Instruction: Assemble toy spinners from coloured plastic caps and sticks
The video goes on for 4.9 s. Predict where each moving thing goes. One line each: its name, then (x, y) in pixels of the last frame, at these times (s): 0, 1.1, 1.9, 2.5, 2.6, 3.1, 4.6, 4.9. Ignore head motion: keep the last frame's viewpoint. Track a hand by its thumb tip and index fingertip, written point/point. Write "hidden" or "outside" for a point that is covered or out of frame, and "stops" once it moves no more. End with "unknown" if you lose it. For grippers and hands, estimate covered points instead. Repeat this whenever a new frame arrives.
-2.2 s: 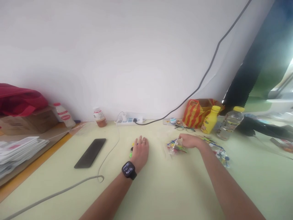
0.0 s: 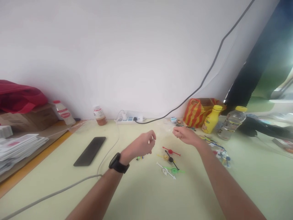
blue plastic stick: hidden (145, 131) (152, 138) (157, 140) (161, 145) (160, 148) stops
blue plastic cap: hidden hidden (152, 134) (151, 142) (150, 144) hidden hidden hidden
yellow plastic stick: (165, 158) (165, 158) (165, 158) (165, 158) (165, 158) (171, 155) (157, 136) (161, 143)
yellow plastic cap: (166, 157) (166, 157) (166, 157) (166, 157) (166, 157) (171, 155) (155, 134) (155, 145)
left hand: (154, 143)/(155, 142) (149, 129)/(143, 129) (155, 137)/(156, 135) (153, 145)/(152, 144) (152, 147)/(152, 145) (150, 144)/(149, 141) (154, 141)/(155, 141) (155, 147)/(156, 146)
right hand: (173, 135)/(175, 137) (170, 164)/(167, 158) (152, 135)/(152, 134) (161, 143)/(157, 143) (163, 146)/(162, 146) (175, 160)/(172, 155) (156, 136)/(156, 136) (163, 142)/(162, 139)

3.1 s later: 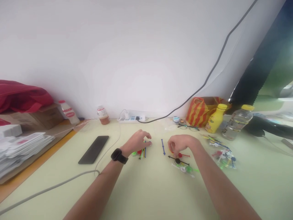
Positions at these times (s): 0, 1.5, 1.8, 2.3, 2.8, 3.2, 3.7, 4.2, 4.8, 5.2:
yellow plastic stick: (174, 154) (159, 135) (163, 142) (164, 146) stops
yellow plastic cap: (174, 154) (157, 133) (158, 144) (155, 143) stops
red plastic stick: (182, 155) (182, 155) (182, 155) (183, 152) (162, 135) (166, 137) (168, 147) stops
red plastic cap: (180, 155) (180, 155) (180, 155) (182, 151) (161, 134) (156, 145) (151, 151) (150, 149) stops
black plastic stick: (179, 161) (179, 161) (179, 161) (179, 161) (179, 161) (179, 161) (178, 161) (169, 142) (158, 133) (169, 145)
black plastic cap: (178, 161) (178, 161) (178, 161) (178, 161) (178, 161) (178, 161) (177, 161) (168, 141) (157, 133) (156, 150)
left hand: (152, 143)/(151, 140) (156, 140)/(157, 140) (157, 146)/(159, 145) (151, 144)/(152, 140) (161, 138)/(162, 135) (155, 149)/(157, 148) (150, 154)/(153, 148) (151, 148)/(153, 144) (159, 139)/(159, 140) (156, 153)/(158, 153)
right hand: (178, 159)/(174, 155) (159, 136)/(158, 135) (166, 141)/(165, 138) (186, 155)/(184, 152) (162, 135)/(162, 136) (166, 140)/(163, 138) (181, 164)/(179, 159) (171, 144)/(170, 141) (160, 135)/(159, 137) (170, 144)/(171, 144)

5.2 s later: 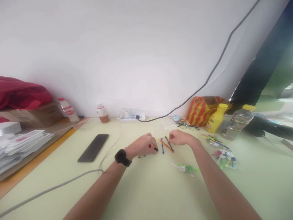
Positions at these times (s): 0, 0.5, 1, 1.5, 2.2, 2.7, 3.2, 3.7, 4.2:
white plastic stick: (182, 169) (182, 169) (173, 157) (169, 143) (156, 134) (155, 132) (166, 139) (170, 145) (170, 145)
white plastic cap: (182, 168) (182, 168) (173, 157) (169, 142) (156, 134) (154, 133) (155, 151) (150, 152) (151, 150)
left hand: (156, 152)/(158, 152) (153, 150)/(157, 142) (156, 149)/(157, 141) (152, 148)/(153, 142) (158, 142)/(159, 134) (157, 136)/(157, 135) (158, 155)/(156, 152) (149, 155)/(151, 150) (155, 148)/(157, 142)
right hand: (170, 143)/(171, 143) (185, 173)/(182, 164) (174, 159)/(176, 156) (164, 144)/(167, 137) (153, 136)/(159, 134) (155, 135)/(155, 132) (165, 137)/(162, 135) (175, 153)/(177, 149) (187, 172)/(184, 163)

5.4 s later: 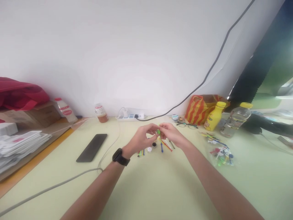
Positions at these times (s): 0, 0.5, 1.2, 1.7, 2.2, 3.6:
blue plastic stick: (162, 147) (162, 147) (162, 147) (162, 147) (162, 147) (156, 149)
yellow plastic stick: (165, 144) (165, 144) (165, 144) (165, 144) (163, 144) (157, 149)
red plastic stick: (167, 145) (167, 145) (167, 145) (167, 145) (166, 149) (158, 150)
green plastic stick: (159, 133) (159, 129) (162, 136) (158, 138) (158, 139) (156, 146)
green plastic cap: (158, 132) (157, 130) (157, 147) (155, 150) stops
left hand: (159, 135)/(162, 130) (159, 136)/(159, 136) (160, 152)/(160, 150) (155, 155)/(158, 148) (156, 152)/(160, 145) (145, 137)/(145, 134)
right hand: (157, 129)/(158, 131) (158, 134)/(156, 133) (162, 136)/(159, 133) (165, 136)/(166, 135) (159, 140)/(160, 136) (158, 145)/(155, 140)

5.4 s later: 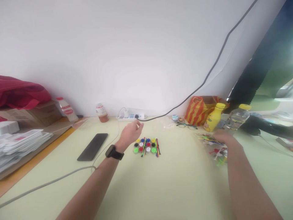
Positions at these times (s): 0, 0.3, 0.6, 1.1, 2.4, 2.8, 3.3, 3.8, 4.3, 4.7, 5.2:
clear plastic bag: hidden (200, 134) (188, 138) (189, 137) (194, 118) (170, 124) (167, 125) (167, 125) hidden hidden hidden
green plastic stick: hidden hidden hidden hidden (173, 143) (173, 143) (173, 143) (174, 142) (166, 129) (165, 128) (170, 139)
green plastic cap: hidden hidden hidden hidden (171, 142) (171, 142) (171, 142) (171, 142) (166, 130) (165, 127) (165, 140)
bunch of yellow, white and blue spinners: hidden hidden hidden (188, 141) (188, 154) stops
left hand: (143, 123)/(140, 128) (146, 125)/(142, 130) (150, 129)/(147, 133) (155, 130)/(152, 133) (158, 118)/(157, 121) (156, 119)/(155, 122) (157, 122)/(156, 125) (159, 125)/(157, 128) (167, 133)/(165, 129) (168, 130)/(168, 126) (167, 144)/(168, 140)

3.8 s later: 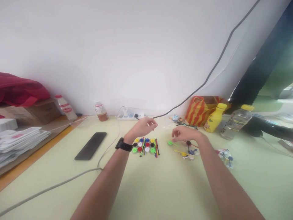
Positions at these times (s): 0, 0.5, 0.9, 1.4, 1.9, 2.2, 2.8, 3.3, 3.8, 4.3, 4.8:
green plastic stick: (173, 142) (165, 130) (165, 129) (169, 139) (173, 143) (173, 143) (173, 143) (173, 143) hidden hidden hidden
green plastic cap: (170, 143) (165, 130) (164, 128) (164, 140) (163, 141) (163, 142) (163, 142) hidden hidden hidden hidden
black plastic stick: (189, 145) (189, 145) (189, 145) (189, 145) (181, 139) (169, 126) (167, 125) (175, 131) (176, 140) stops
black plastic cap: (189, 143) (189, 143) (189, 143) (189, 143) (181, 137) (169, 126) (167, 126) (165, 135) (167, 141) stops
left hand: (158, 125)/(157, 128) (166, 133)/(164, 130) (168, 130)/(167, 126) (167, 144)/(167, 141) (165, 142)/(166, 138) (170, 128)/(169, 125) (169, 126)/(169, 123) (171, 138)/(169, 137) (168, 144)/(169, 144) stops
right hand: (174, 143)/(175, 139) (167, 132)/(166, 131) (166, 129)/(165, 127) (170, 141)/(170, 138) (183, 139)/(180, 137) (170, 126)/(169, 125) (168, 125)/(166, 124) (173, 132)/(171, 131) (173, 140)/(173, 136) (175, 140)/(173, 136) (176, 141)/(173, 137)

